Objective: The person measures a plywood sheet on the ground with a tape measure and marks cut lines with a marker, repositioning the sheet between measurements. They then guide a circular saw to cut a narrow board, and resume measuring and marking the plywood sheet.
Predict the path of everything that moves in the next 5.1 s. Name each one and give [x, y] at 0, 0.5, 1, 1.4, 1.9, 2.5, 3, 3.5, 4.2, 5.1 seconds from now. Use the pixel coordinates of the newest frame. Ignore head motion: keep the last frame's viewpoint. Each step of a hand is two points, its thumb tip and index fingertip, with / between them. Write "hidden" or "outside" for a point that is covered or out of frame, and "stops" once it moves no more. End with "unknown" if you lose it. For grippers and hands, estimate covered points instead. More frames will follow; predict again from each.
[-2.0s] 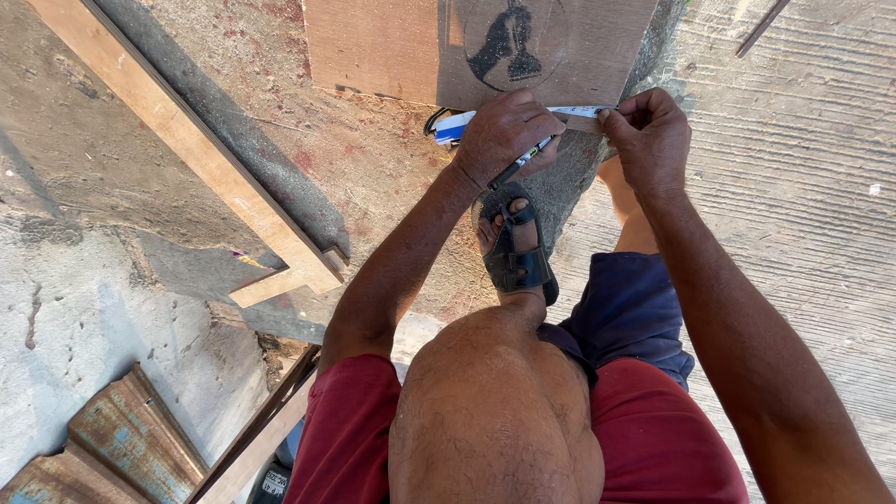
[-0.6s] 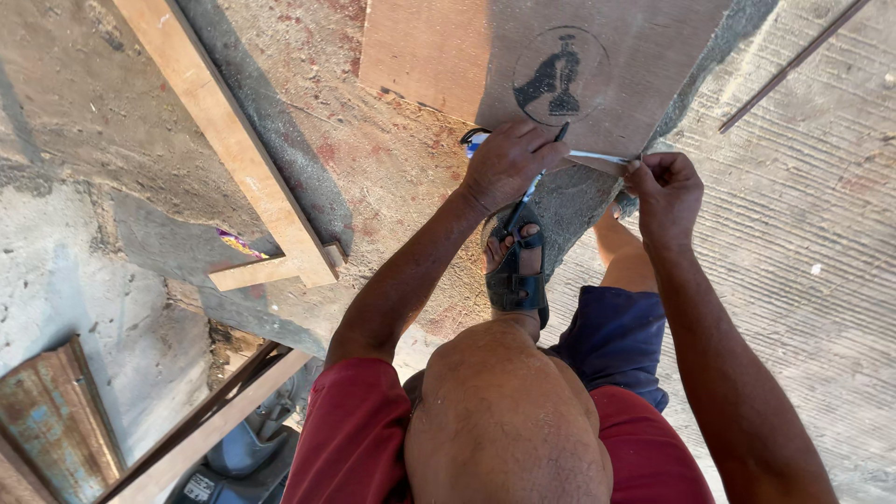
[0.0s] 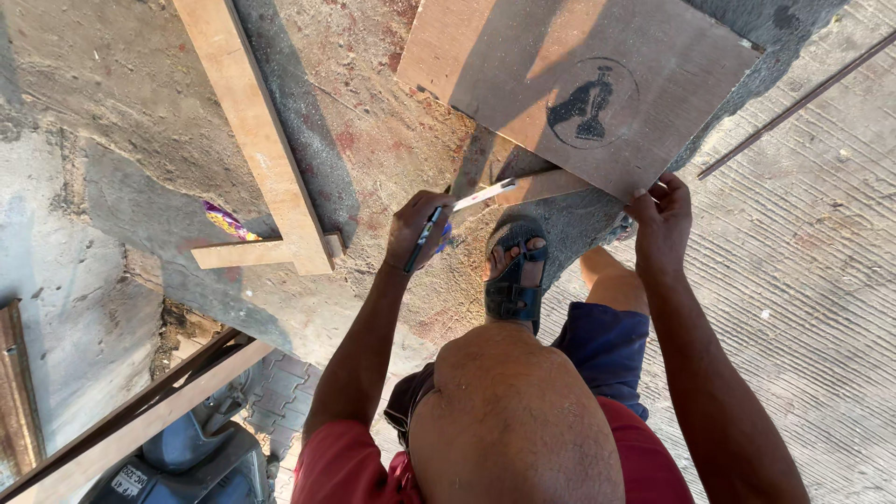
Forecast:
plywood sheet with round black logo: [577, 70] [586, 52] [572, 53] [580, 57] [585, 54] [575, 50] [581, 63] [572, 77] stops
blue tape measure: [442, 238] [416, 241] [401, 246] stops
black marker pen: [423, 238] [409, 242] [263, 229] [276, 203] [388, 233] [563, 153] [525, 217] [544, 195] [541, 187] [541, 183]
large L-shaped wooden square: [255, 133] [255, 133] [255, 133] [229, 104] [497, 109] [676, 93] [687, 112] [683, 123] [676, 130] [683, 127]
left hand: [449, 210]/[451, 201] [416, 219]/[414, 210] [259, 188]/[242, 181] [307, 182]/[253, 169] [436, 234]/[392, 174] [600, 155]/[553, 88] [545, 231]/[535, 161] [557, 192]/[562, 134] [555, 190]/[565, 132] [556, 185]/[564, 126]
right hand: [641, 190]/[654, 173] [651, 175]/[662, 161] [639, 179]/[643, 163] [634, 180]/[640, 161] [623, 180]/[646, 151] [605, 196]/[622, 165] [608, 195]/[647, 162] [580, 207]/[649, 164] [572, 205]/[645, 164] [572, 202]/[643, 161]

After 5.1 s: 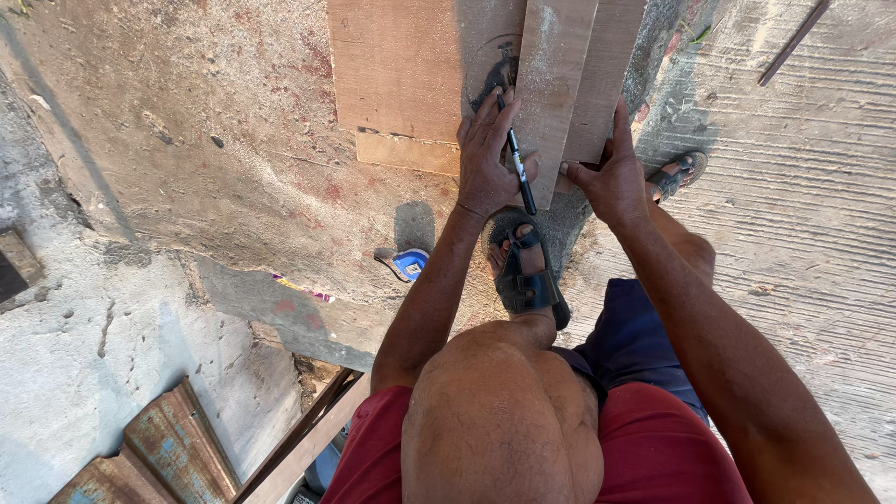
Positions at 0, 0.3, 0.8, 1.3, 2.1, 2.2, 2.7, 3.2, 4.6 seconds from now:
plywood sheet with round black logo: [476, 56] [475, 53] [473, 47] [472, 38] [475, 35] [473, 38] [477, 38] [478, 22] [493, 4]
black marker pen: [517, 161] [517, 161] [492, 146] [599, 94] [607, 94] [607, 96] [611, 73] [507, 155] [514, 139]
large L-shaped wooden square: [556, 67] [553, 62] [549, 61] [546, 44] [549, 39] [548, 39] [555, 29] [563, 22] outside
left hand: [537, 157]/[514, 99] [535, 156]/[514, 99] [522, 129]/[514, 69] [588, 126]/[575, 115] [587, 122]/[571, 117] [584, 123]/[571, 117] [592, 104]/[579, 94] [534, 143]/[514, 112] [553, 156]/[494, 91]
right hand: [566, 167]/[626, 98] [564, 164]/[624, 91] [538, 176]/[619, 110] [535, 158]/[617, 98] [538, 157]/[620, 97] [537, 157]/[619, 98] [542, 157]/[619, 94] [568, 145]/[628, 83] [621, 119]/[632, 88]

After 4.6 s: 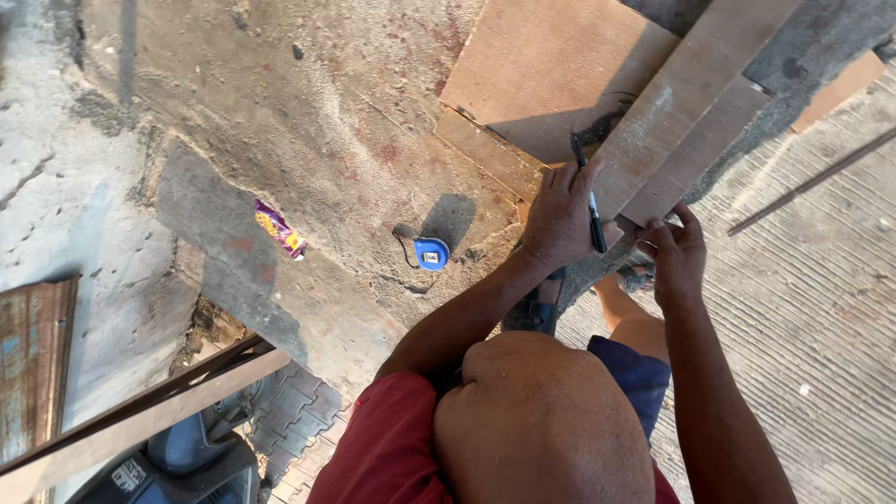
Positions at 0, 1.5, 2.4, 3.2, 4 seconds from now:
plywood sheet with round black logo: [595, 87] [660, 184] [637, 179] [613, 170] [616, 174]
black marker pen: [589, 200] [470, 160] [478, 158] [429, 216] [439, 212]
large L-shaped wooden square: [672, 98] [537, 77] [543, 79] [522, 114] [527, 111]
left hand: [612, 229]/[596, 156] [491, 175]/[472, 122] [501, 169]/[478, 118] [450, 196]/[434, 192] [458, 189]/[438, 182]
right hand: [655, 223]/[670, 203] [693, 278]/[728, 258] [622, 135]/[658, 90] [583, 51]/[621, 37] [594, 52]/[617, 41]

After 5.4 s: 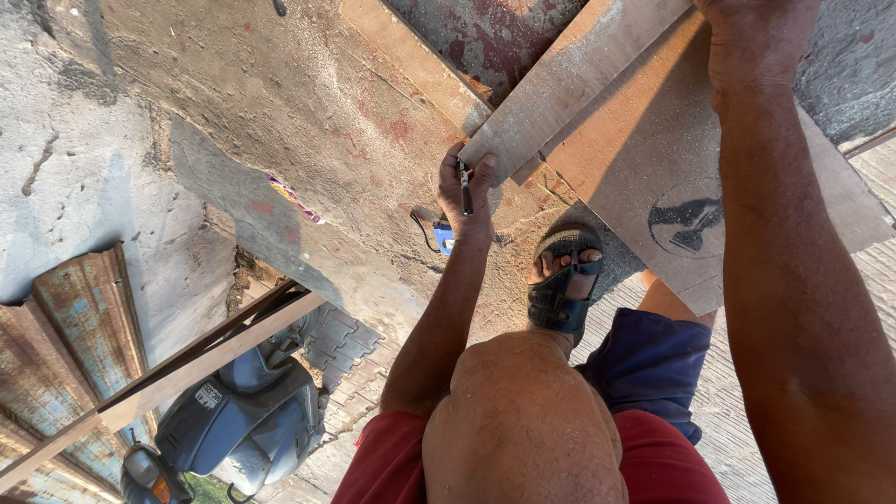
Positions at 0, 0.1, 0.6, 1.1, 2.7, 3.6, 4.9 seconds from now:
plywood sheet with round black logo: [679, 161] [679, 161] [679, 161] [679, 161] [679, 161] [679, 161] [697, 156]
black marker pen: [465, 188] [465, 189] [455, 182] [453, 181] [546, 188] [548, 185] [561, 122]
large L-shaped wooden square: [577, 73] [578, 71] [578, 69] [576, 69] hidden [606, 54] [617, 82]
left hand: [489, 161]/[463, 144] [489, 161]/[465, 144] [484, 163]/[464, 146] [482, 165]/[463, 147] [553, 161]/[558, 147] [554, 166]/[560, 144] [570, 96]/[539, 28]

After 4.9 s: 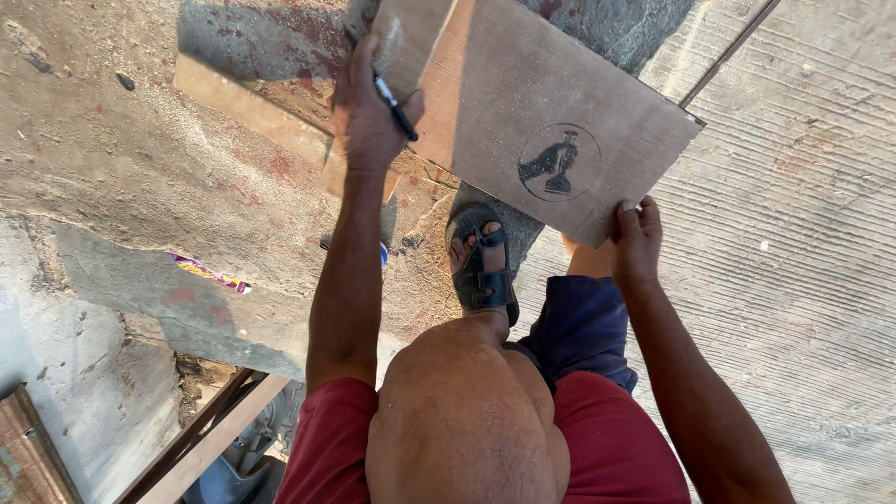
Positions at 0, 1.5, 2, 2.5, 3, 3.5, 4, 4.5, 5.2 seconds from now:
plywood sheet with round black logo: [549, 119] [531, 111] [536, 115] [565, 91] [567, 85] [572, 106] [558, 56] [560, 43] [559, 46]
black marker pen: [388, 95] [335, 181] [346, 173] stops
large L-shaped wooden square: [409, 42] [231, 99] stops
short narrow wood strip: hidden hidden hidden [510, 153] [485, 142] outside [575, 83] [542, 149] [542, 149]
left hand: [419, 92]/[367, 38] [320, 175]/[315, 146] [402, 109]/[379, 83] [337, 52]/[367, 27] [490, 158]/[486, 113] [522, 172]/[511, 127] [475, 111]/[470, 92] [481, 94]/[476, 99] [462, 119]/[458, 135]
right hand: [626, 202]/[628, 186] [582, 239]/[590, 219] [584, 238]/[589, 219] [702, 190]/[676, 186] [703, 193]/[672, 184] [661, 214]/[662, 169] [633, 170]/[638, 133] [631, 149]/[643, 111] [635, 148]/[641, 118]

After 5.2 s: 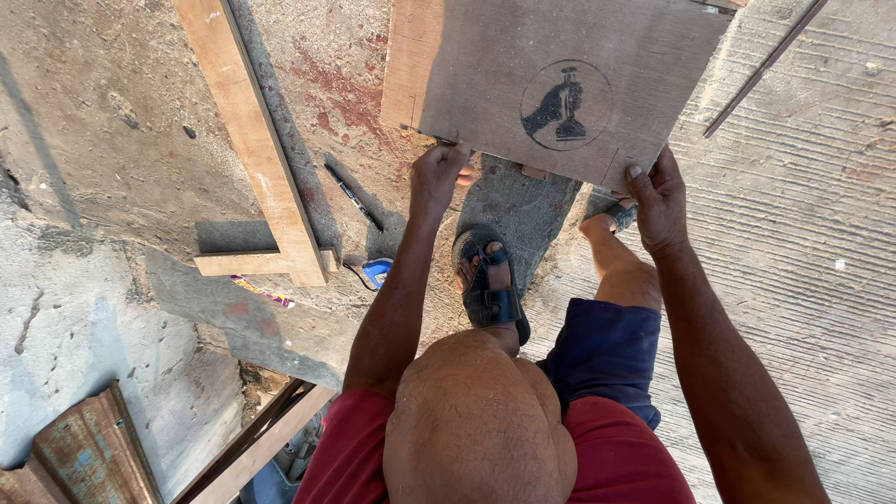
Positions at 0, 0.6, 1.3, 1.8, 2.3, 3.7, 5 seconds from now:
blue tape measure: [377, 273] [377, 273] [387, 269] [534, 245] [468, 181] [373, 115] [361, 112]
left hand: [462, 146]/[462, 161] [373, 243]/[369, 241] [415, 269]/[385, 246] [529, 266]/[550, 229] [478, 187]/[475, 161] [391, 110]/[378, 86] [373, 196]/[348, 190]
right hand: [631, 165]/[641, 135] [597, 225]/[603, 197] [513, 267]/[503, 247] [558, 246]/[561, 223] [618, 211]/[629, 204] [643, 171]/[653, 168] [645, 171]/[654, 167]

